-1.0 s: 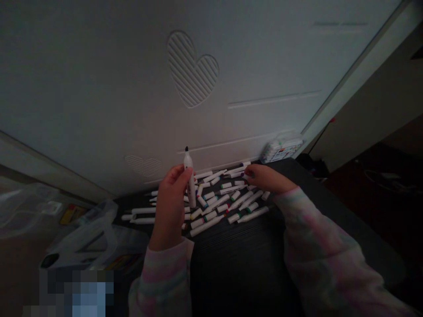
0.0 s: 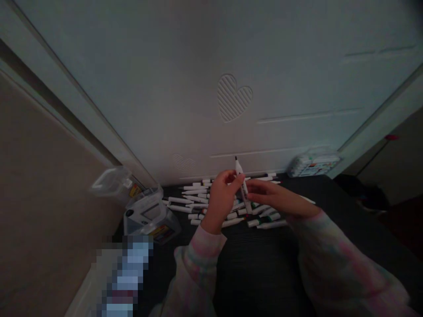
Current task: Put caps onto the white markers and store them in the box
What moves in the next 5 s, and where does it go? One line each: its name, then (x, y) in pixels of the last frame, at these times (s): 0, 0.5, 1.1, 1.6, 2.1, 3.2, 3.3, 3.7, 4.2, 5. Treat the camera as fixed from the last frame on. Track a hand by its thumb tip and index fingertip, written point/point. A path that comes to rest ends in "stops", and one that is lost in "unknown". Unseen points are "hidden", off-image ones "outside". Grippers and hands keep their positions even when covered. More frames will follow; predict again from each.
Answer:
white marker with dark tip: (243, 186) (249, 174) (256, 168) (258, 168) (258, 169) (260, 167) (260, 168) (260, 167) (268, 162) (279, 157)
left hand: (242, 175)/(241, 175) (208, 189)/(211, 186) (195, 230)/(196, 216) (194, 225)/(194, 213) (202, 202)/(206, 199) (216, 198)/(217, 197) (219, 199)/(219, 198) (232, 219)/(231, 209) (229, 223)/(232, 208) (235, 200)/(232, 199)
right hand: (245, 197)/(235, 189) (250, 185)/(241, 181) (259, 182)/(250, 177) (261, 181)/(251, 177) (260, 181)/(251, 177) (262, 178)/(255, 176) (261, 178)/(255, 176) (262, 177)/(254, 174) (271, 174)/(260, 171) (282, 171)/(269, 166)

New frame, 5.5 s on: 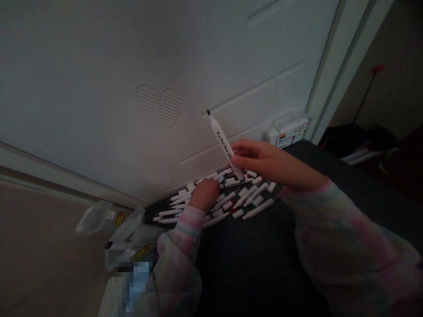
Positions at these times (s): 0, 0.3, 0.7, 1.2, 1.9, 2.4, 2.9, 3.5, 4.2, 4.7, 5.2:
left hand: (221, 192)/(218, 185) (222, 191)/(219, 185) (218, 192)/(215, 186) (228, 185)/(225, 179) (232, 190)/(231, 184) (230, 188)/(229, 181) (227, 192)/(225, 188) (189, 202)/(187, 200) (194, 198)/(191, 194) (200, 188)/(197, 182) unknown

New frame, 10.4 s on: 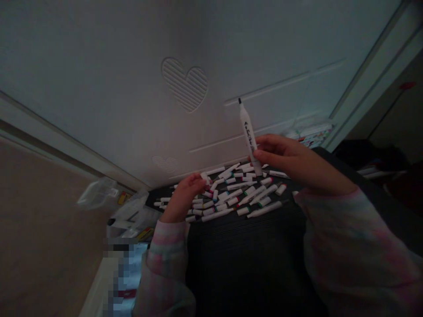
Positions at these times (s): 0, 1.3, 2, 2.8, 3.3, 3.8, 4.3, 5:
white marker with dark tip: (250, 138) (216, 177) (216, 182) (214, 181) (215, 182) (214, 190) (214, 193) (221, 191)
white marker cap: (206, 179) (167, 172) (173, 171) (181, 173) (184, 177) (179, 189) (183, 194) (191, 194)
left hand: (208, 181)/(207, 181) (163, 166)/(163, 165) (163, 165)/(166, 170) (169, 168)/(172, 170) (172, 172)/(182, 171) (170, 184)/(179, 191) (178, 182)/(180, 193) (186, 181)/(188, 184)
right hand: (251, 153)/(243, 149) (228, 185)/(220, 180) (228, 190)/(222, 182) (226, 190)/(217, 181) (226, 191)/(216, 182) (224, 199)/(215, 192) (227, 200)/(217, 195) (231, 198)/(223, 196)

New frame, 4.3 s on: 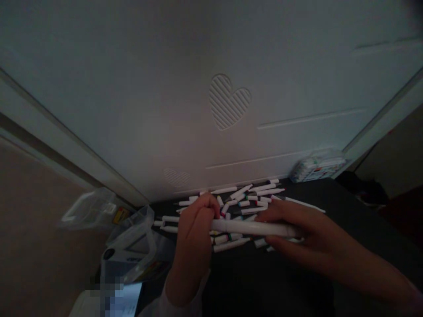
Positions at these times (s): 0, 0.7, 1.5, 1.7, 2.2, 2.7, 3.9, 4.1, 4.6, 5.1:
white marker with dark tip: (258, 229) (265, 227) (259, 212) (256, 213) (245, 282) (244, 274) (244, 268) (246, 270) (244, 267) (231, 252)
white marker cap: (215, 225) (224, 225) (220, 205) (218, 205) (215, 277) (214, 269) (219, 266) (220, 267) (216, 261) (207, 244)
left hand: (211, 210)/(217, 226) (218, 208)/(223, 214) (214, 192)/(216, 203) (212, 194)/(215, 202) (210, 254)/(218, 271) (212, 249)/(225, 265) (214, 241)/(230, 261) (213, 243)/(230, 261) (210, 242)/(225, 258) (196, 231)/(214, 242)
right hand: (269, 239)/(256, 230) (272, 236)/(262, 232) (263, 221)/(258, 219) (260, 220)/(255, 220) (253, 287)/(246, 288) (256, 286)/(245, 282) (256, 280)/(249, 280) (259, 281)/(250, 281) (251, 274)/(245, 276) (245, 257)/(240, 257)

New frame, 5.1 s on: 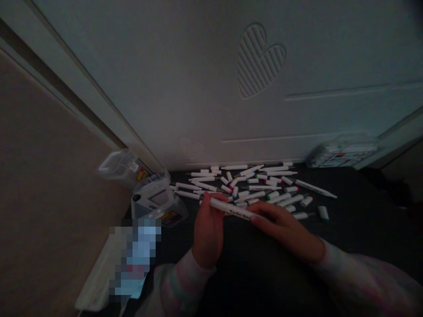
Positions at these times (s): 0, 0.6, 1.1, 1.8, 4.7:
white marker with dark tip: (237, 211) (227, 178) (257, 185) (282, 169) (260, 191)
white marker cap: (216, 203) (208, 166) (264, 178) (314, 152) (295, 184)
left hand: (207, 192)/(223, 201) (198, 157)/(227, 170) unknown
right hand: (249, 217)/(244, 218) (240, 191)/(233, 190) (262, 184)/(254, 173) (288, 163)/(291, 161) (291, 193)/(280, 181)

